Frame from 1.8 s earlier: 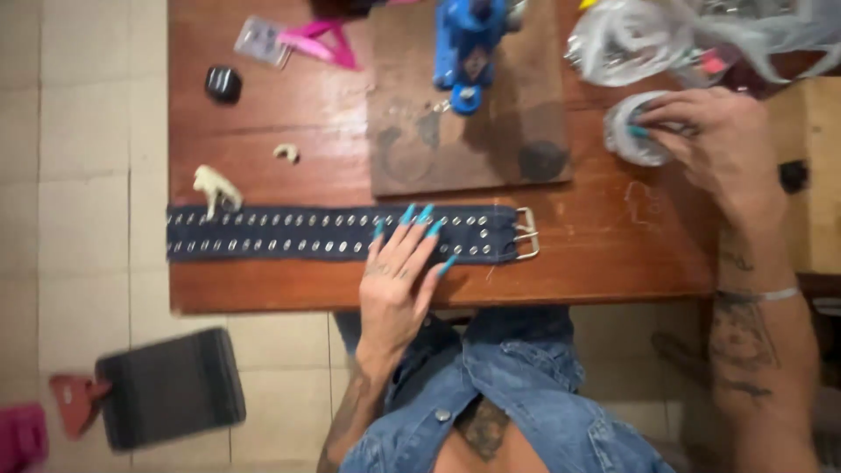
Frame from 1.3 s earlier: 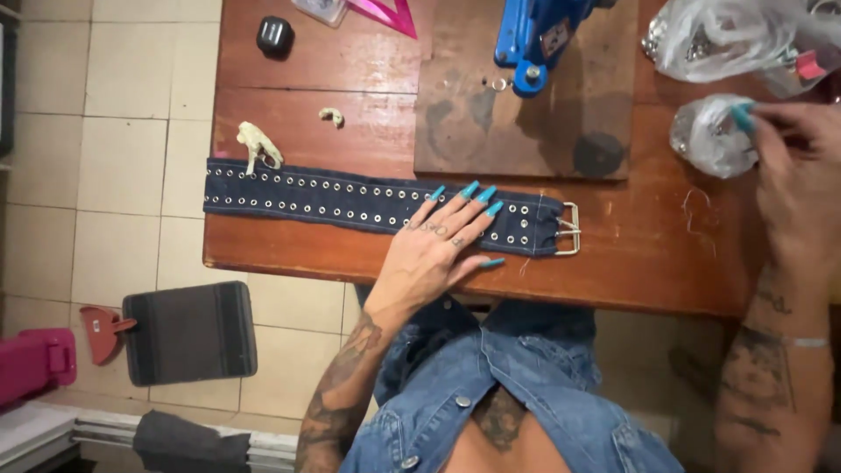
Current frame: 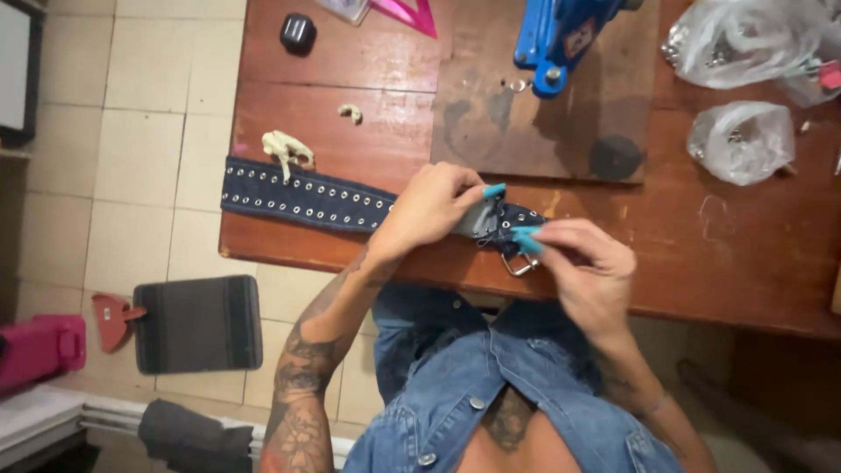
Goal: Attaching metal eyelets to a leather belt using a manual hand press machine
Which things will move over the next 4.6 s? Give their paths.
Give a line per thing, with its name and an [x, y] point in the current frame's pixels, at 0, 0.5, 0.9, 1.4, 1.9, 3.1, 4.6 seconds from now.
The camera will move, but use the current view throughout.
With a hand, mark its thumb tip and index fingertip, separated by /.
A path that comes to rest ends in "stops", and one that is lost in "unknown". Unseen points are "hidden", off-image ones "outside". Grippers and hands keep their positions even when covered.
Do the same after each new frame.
dark blue belt with eyelets and buckle: [381, 212] [377, 222] [380, 223] [387, 229] [385, 227] [388, 223] [439, 121]
small metal eyelet: [511, 236] [532, 233] [548, 230] [605, 100] hidden hidden hidden
left hand: [491, 191]/[491, 199] [486, 187]/[487, 196] [487, 220]/[489, 202] [477, 256]/[481, 253] [474, 256]/[479, 248] [462, 257]/[469, 247] [530, 81]/[524, 78]
right hand: [532, 247]/[537, 236] [550, 262]/[546, 256] [572, 230]/[582, 221] [609, 116]/[632, 96] [550, 81]/[567, 66] [556, 177]/[559, 150] [585, 60]/[584, 64]

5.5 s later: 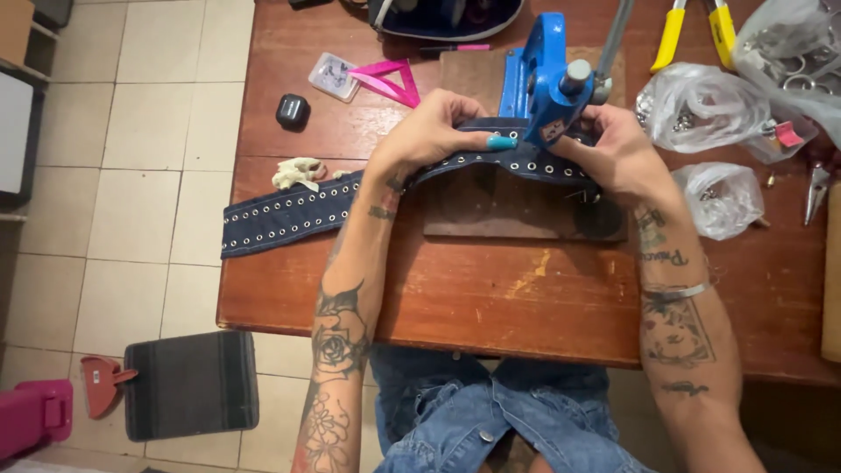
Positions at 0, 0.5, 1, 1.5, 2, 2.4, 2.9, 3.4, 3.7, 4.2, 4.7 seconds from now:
dark blue belt with eyelets and buckle: [427, 171] [401, 182] [416, 183] [424, 184] [415, 185] [412, 189] [411, 191] stops
small silver eyelet cap: hidden hidden hidden hidden hidden hidden hidden [559, 151] [602, 136] [614, 160] [626, 185]
left hand: [502, 144]/[491, 144] [506, 147]/[527, 117] [535, 157]/[541, 138] [538, 156]/[545, 139] [535, 161]/[536, 143] [532, 163]/[533, 143] stops
right hand: [540, 136]/[543, 129] [544, 137]/[560, 94] [584, 149]/[601, 121] [722, 180]/[729, 160] [681, 133]/[692, 117] [686, 127]/[698, 104] [687, 126]/[692, 109] [579, 155]/[582, 139] [607, 133]/[603, 138] [613, 176]/[619, 199] [631, 191]/[636, 184]

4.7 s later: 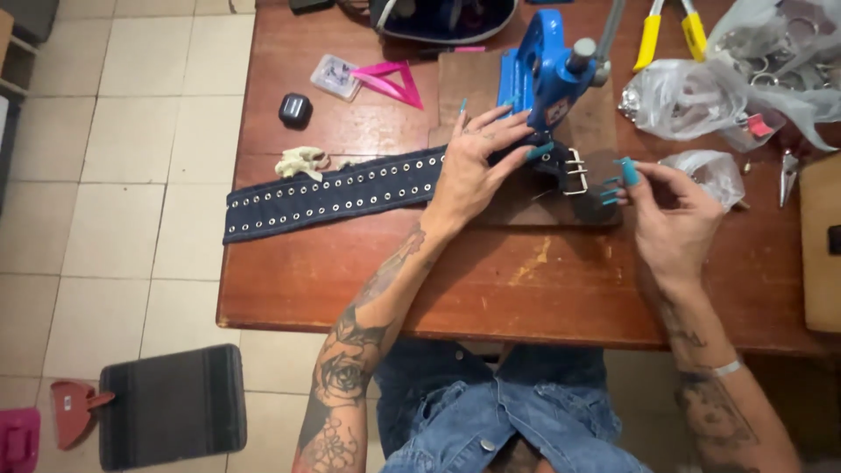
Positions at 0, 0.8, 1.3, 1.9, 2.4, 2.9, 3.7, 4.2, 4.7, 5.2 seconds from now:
small silver eyelet cap: [620, 162] [612, 162] hidden hidden hidden [590, 169] [603, 164] [611, 160] hidden hidden
right hand: [626, 167]/[630, 160] [622, 169]/[624, 165] [584, 125]/[587, 136] [570, 127]/[575, 125] [606, 155]/[629, 161] [604, 172]/[616, 158] [608, 175]/[612, 171] [616, 176]/[623, 164] [576, 147]/[584, 146] [535, 131]/[528, 130]

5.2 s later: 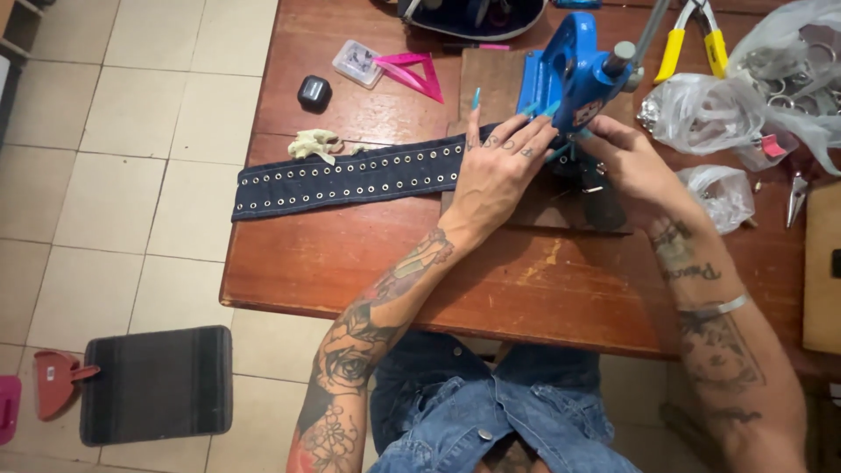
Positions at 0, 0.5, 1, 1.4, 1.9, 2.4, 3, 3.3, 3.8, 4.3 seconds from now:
left hand: [551, 152]/[557, 126] [536, 157]/[555, 123] [533, 162]/[556, 124] [533, 162]/[553, 124] [534, 161]/[552, 126] [537, 169]/[549, 127] [546, 172]/[550, 127] stops
right hand: [562, 136]/[553, 134] [554, 132]/[547, 120] [557, 132]/[550, 125] [555, 131]/[549, 126] [540, 131]/[539, 120] [560, 136]/[576, 124] [606, 129]/[612, 129] [589, 142]/[594, 134] [584, 136]/[597, 142] [601, 143]/[608, 140]

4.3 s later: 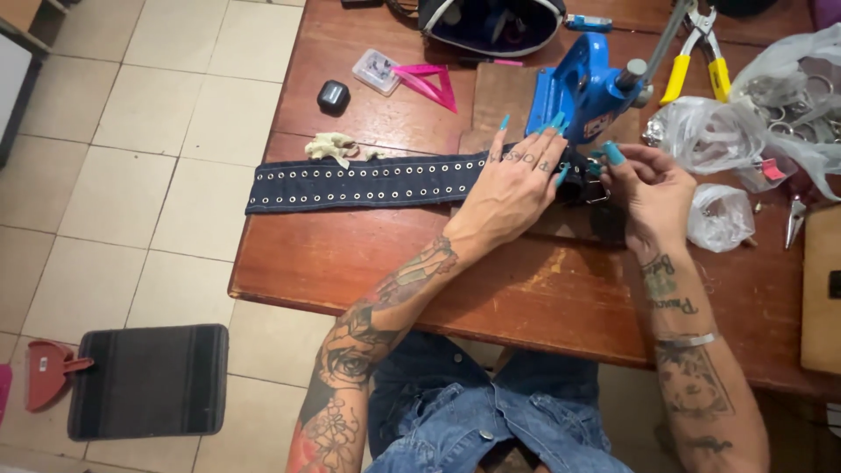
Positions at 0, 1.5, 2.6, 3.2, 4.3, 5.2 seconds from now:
dark blue belt with eyelets and buckle: [434, 180] [432, 181] [434, 177] [438, 176] [457, 173] [441, 178]
left hand: [559, 176]/[564, 137] [562, 175]/[566, 135] [549, 203]/[562, 136] [553, 197]/[569, 134] [550, 272]/[551, 289] [564, 187]/[560, 126]
right hand: [612, 154]/[618, 152] [581, 138]/[579, 144] [571, 155]/[577, 148] [633, 180]/[634, 173] [557, 274]/[559, 267] [602, 146]/[597, 153]

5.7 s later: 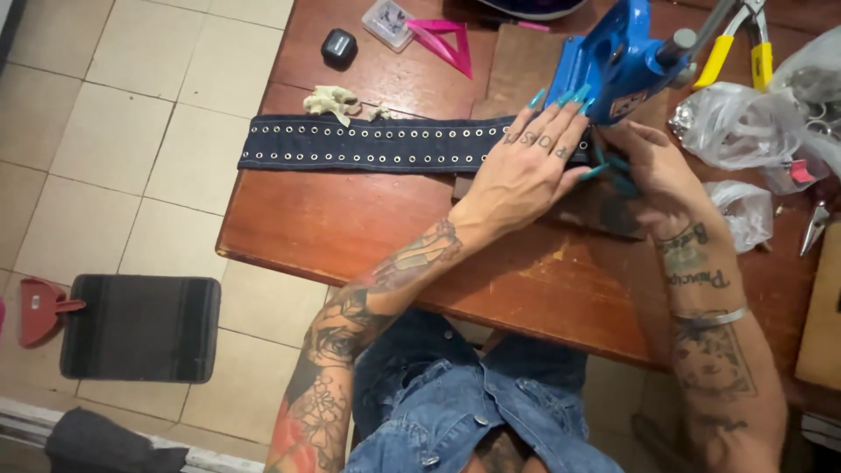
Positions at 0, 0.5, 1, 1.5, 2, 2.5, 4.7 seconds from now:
metal lever of blue hand press: [714, 24] [714, 24] [714, 24] [714, 24] [714, 24] [714, 24] [673, 185]
left hand: [589, 170]/[584, 114] [583, 181]/[586, 120] [587, 187]/[585, 118] [586, 183]/[586, 117] [568, 172]/[591, 115] [544, 135]/[573, 113] [521, 132]/[554, 115]
right hand: [603, 122]/[595, 131] [600, 130]/[609, 145] [598, 124]/[597, 146] [591, 126]/[591, 144] [584, 132]/[582, 153] [594, 125]/[598, 139] [656, 336]/[612, 303]

